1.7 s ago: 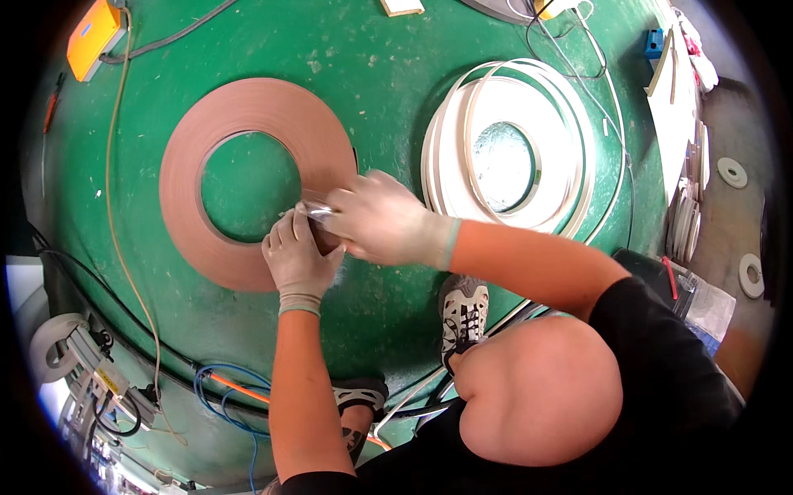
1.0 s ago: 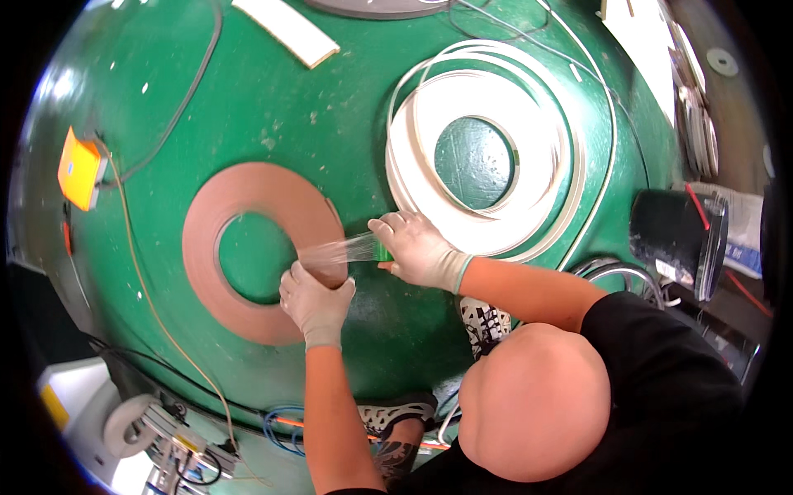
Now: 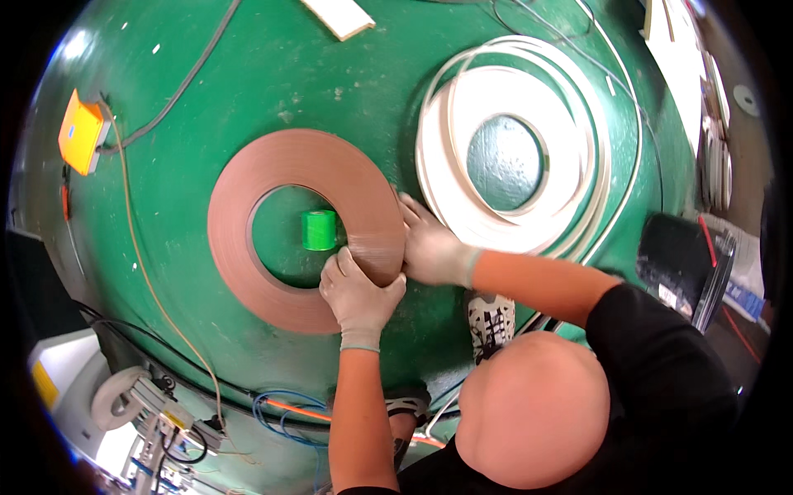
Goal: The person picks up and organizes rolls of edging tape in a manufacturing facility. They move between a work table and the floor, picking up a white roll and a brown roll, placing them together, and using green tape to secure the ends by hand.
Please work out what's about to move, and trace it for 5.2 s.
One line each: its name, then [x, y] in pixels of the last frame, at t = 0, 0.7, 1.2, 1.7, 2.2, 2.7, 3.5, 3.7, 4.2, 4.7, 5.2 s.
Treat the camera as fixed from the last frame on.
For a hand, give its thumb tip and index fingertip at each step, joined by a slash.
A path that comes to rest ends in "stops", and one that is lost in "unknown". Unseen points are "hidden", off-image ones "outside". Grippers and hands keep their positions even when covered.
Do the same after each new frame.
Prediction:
brown edging tape roll: [305, 231] [310, 226] [276, 245] [303, 243] [301, 253] [195, 261] [180, 260] stops
white edging tape roll: [508, 158] [508, 158] [508, 158] [508, 158] [508, 158] [508, 158] [369, 203] [348, 211] [352, 211] [349, 217] [339, 232]
green roll of clear tape: [320, 230] [265, 283] [473, 268] [290, 256] [419, 223] [534, 195] [345, 262] [389, 249] [559, 160] stops
left hand: [394, 278]/[341, 247] [412, 264]/[366, 246] [359, 303]/[297, 277] [396, 335]/[341, 284] [369, 395]/[300, 317] [294, 278]/[236, 256] [352, 297]/[335, 285] [324, 304]/[314, 295] [311, 300]/[274, 287] [306, 295]/[307, 295] [322, 302]/[334, 307]
right hand: [398, 262]/[377, 231] [289, 285]/[270, 264] [467, 289]/[447, 233] [293, 272]/[277, 244] [310, 288]/[280, 252] [508, 203]/[528, 172] [343, 275]/[332, 230] [380, 263]/[371, 198] [489, 200]/[497, 167] [510, 245]/[507, 234] unknown

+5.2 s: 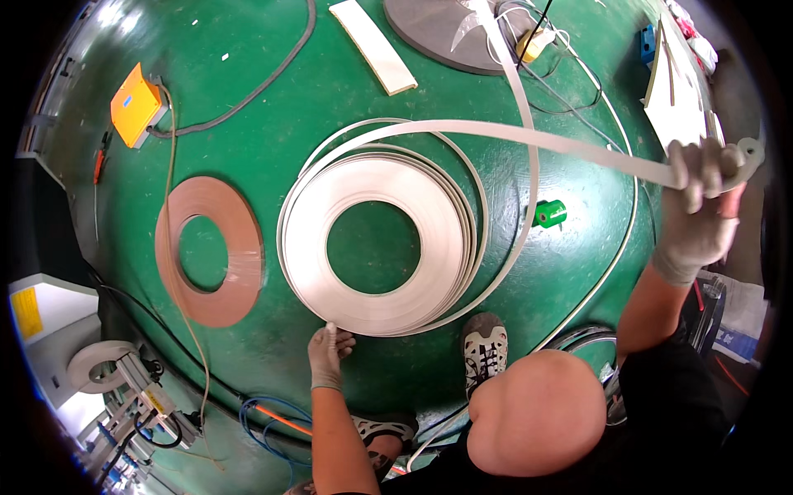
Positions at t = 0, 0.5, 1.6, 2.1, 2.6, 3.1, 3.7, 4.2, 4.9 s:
left hand: [332, 319]/[342, 326] [310, 304]/[315, 308] [311, 311]/[319, 312] [315, 311]/[318, 310] [314, 312]/[317, 310] [326, 317]/[329, 319] [326, 321]/[329, 332] [320, 316]/[317, 318] [380, 301]/[371, 295]
right hand: [738, 197]/[721, 164] [446, 306]/[445, 303] [463, 170]/[463, 160] [455, 168]/[452, 168] [465, 155]/[472, 159] [538, 138]/[532, 136] [533, 212]/[526, 218] [448, 276]/[445, 284] [372, 264]/[363, 261]

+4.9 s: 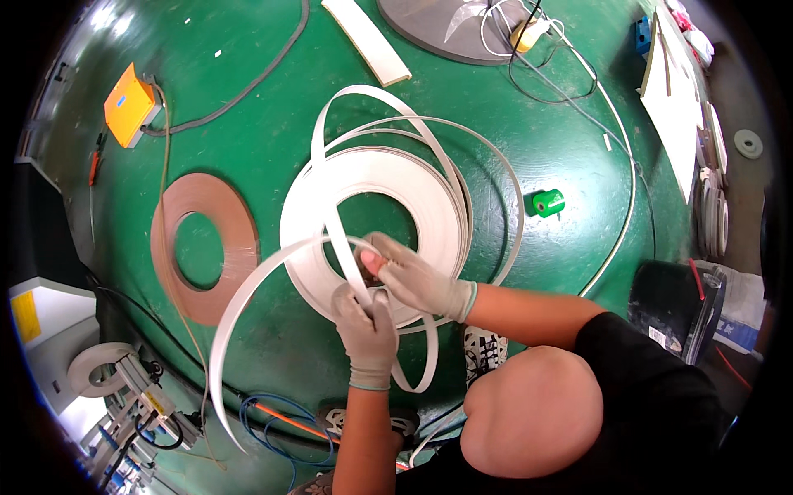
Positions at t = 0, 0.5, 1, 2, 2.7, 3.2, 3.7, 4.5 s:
left hand: [377, 295]/[368, 288] [341, 299]/[302, 295] [309, 306]/[316, 315] [301, 307]/[309, 301] [360, 307]/[319, 298] [368, 299]/[322, 290] [375, 333]/[338, 296] [305, 320]/[307, 313]
right hand: [367, 257]/[358, 254] [384, 172]/[380, 164] [466, 148]/[472, 140] [520, 284]/[516, 278] [533, 232]/[528, 213] [458, 296]/[451, 275] [456, 149]/[454, 137] [408, 347]/[391, 346]

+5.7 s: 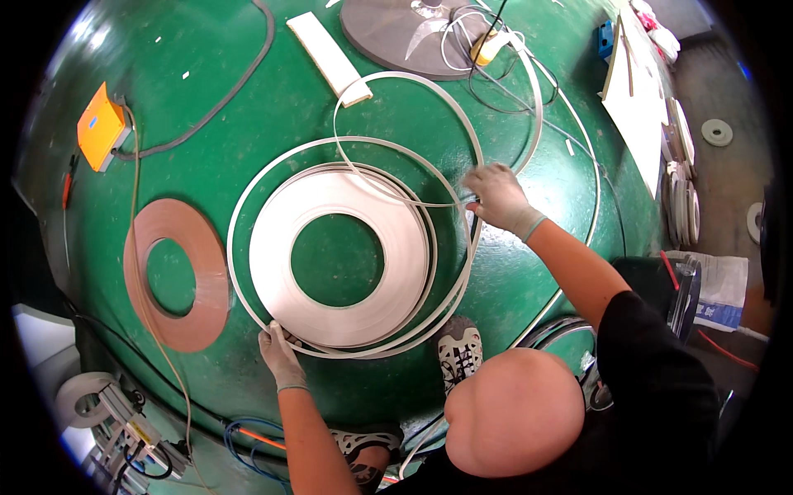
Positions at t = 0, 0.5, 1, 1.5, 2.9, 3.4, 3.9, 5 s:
left hand: [270, 323]/[277, 325] [286, 327]/[285, 328] [276, 327]/[282, 329] [251, 334]/[281, 326] [378, 361]/[383, 346] [386, 335]/[367, 296] [368, 342]/[354, 303] [289, 353]/[284, 348]
right hand: [470, 201]/[464, 181] [673, 196]/[678, 178] [462, 293]/[448, 279] [429, 283]/[427, 278] [430, 303]/[430, 297] [495, 223]/[486, 214] [655, 193]/[661, 179] [414, 276]/[405, 268]

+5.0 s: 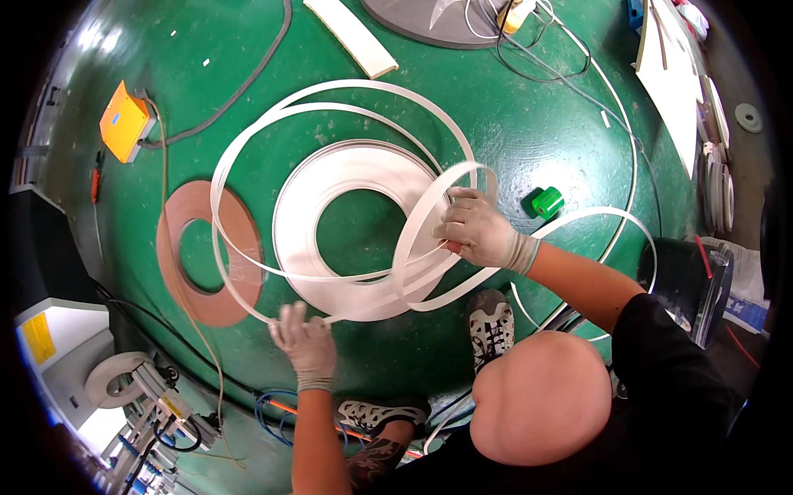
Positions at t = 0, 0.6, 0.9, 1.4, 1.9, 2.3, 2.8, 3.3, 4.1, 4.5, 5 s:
white edging tape roll: [362, 231] [363, 231] [360, 231] [354, 238] [352, 253] [371, 248] [373, 244] [363, 247] [369, 251] [368, 252] [368, 240]
left hand: [321, 323]/[316, 318] [398, 293]/[350, 261] [417, 307]/[389, 270] [383, 322]/[372, 283] [429, 294]/[390, 262] [349, 321]/[359, 291] [428, 300]/[413, 263] [431, 310]/[398, 265] [424, 321]/[397, 269] [431, 302]/[410, 266] [417, 301]/[390, 254]
right hand: [448, 247]/[440, 239] [495, 239]/[485, 230] [686, 171]/[683, 153] [514, 271]/[494, 248] [475, 227]/[466, 210] [500, 191]/[492, 171] [491, 200]/[483, 184] [470, 223]/[460, 207] [456, 200]/[438, 184] [459, 195]/[435, 176] [464, 203]/[445, 191]

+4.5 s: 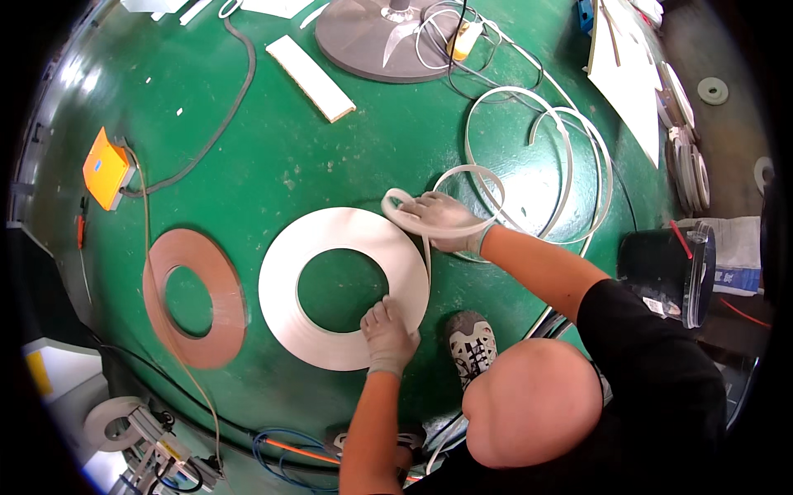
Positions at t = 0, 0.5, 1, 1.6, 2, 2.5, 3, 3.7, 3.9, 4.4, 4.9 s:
white edging tape roll: [343, 288] [341, 277] [339, 280] [334, 272] [338, 283] stops
left hand: [410, 331]/[386, 298] [396, 331]/[365, 289] [381, 344]/[370, 306] [415, 304]/[373, 279] [354, 352]/[357, 321] [338, 365]/[311, 318] [347, 360]/[349, 348] [309, 307]/[312, 301] [280, 303]/[282, 295] [301, 366]/[300, 353] [401, 350]/[408, 330]
right hand: [424, 224]/[399, 209] [429, 231]/[410, 223] [446, 193]/[430, 180] [420, 215]/[406, 200] [444, 255]/[428, 242] [447, 264]/[438, 252] [470, 259]/[483, 228] [511, 85]/[509, 83] [456, 122]/[446, 120] [352, 258]/[349, 249] [365, 235]/[363, 225]

